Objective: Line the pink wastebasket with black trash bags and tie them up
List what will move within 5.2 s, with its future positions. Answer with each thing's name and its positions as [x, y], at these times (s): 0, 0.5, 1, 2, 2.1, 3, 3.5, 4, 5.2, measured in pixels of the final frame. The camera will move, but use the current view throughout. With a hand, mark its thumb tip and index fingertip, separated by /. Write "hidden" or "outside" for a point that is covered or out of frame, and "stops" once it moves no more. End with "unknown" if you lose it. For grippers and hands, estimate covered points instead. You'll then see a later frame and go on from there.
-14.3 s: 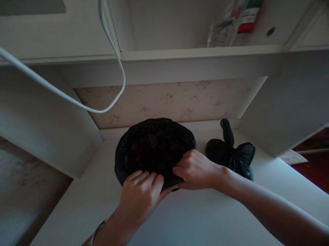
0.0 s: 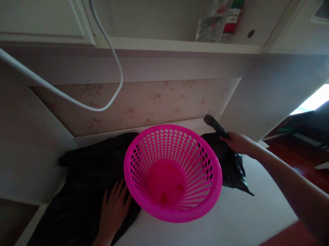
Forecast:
empty black trash bag: [85, 191] [85, 199] [85, 202] [96, 179] stops
filled black trash bag: [229, 161] hidden hidden [173, 171] [173, 171] [173, 170] [172, 170] [171, 167] [180, 166]
left hand: [126, 197]/[129, 187] [127, 195]/[129, 185] [128, 194]/[130, 184] [170, 172]/[168, 166] [169, 171]/[167, 163] [159, 172]/[158, 175] [156, 171]/[154, 164] [141, 161]/[145, 165] [162, 159]/[167, 152]

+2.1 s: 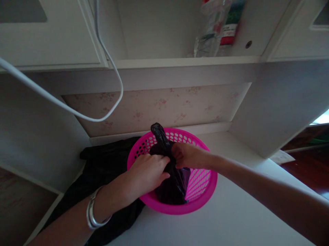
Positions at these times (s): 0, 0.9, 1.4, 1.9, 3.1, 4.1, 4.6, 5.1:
filled black trash bag: [172, 174] [172, 173] [170, 173] [170, 170] [177, 169] [176, 173] [164, 182] [168, 187]
left hand: [167, 174]/[167, 166] [158, 174]/[157, 177] [155, 172]/[154, 166] [142, 161]/[145, 165] [160, 161]/[166, 155] [144, 194]/[163, 200] [80, 185]/[93, 191] unknown
right hand: [178, 167]/[169, 158] [181, 160]/[180, 162] [182, 152]/[172, 150] [195, 147]/[195, 149] [197, 141]/[204, 116] [205, 170]/[189, 158] [240, 204]/[229, 210] unknown

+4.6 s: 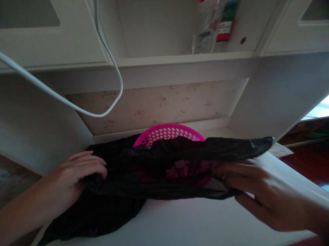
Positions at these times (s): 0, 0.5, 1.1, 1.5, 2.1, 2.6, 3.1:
filled black trash bag: [167, 169] [171, 174] [175, 179] [173, 167] [174, 159] [174, 162] [175, 168]

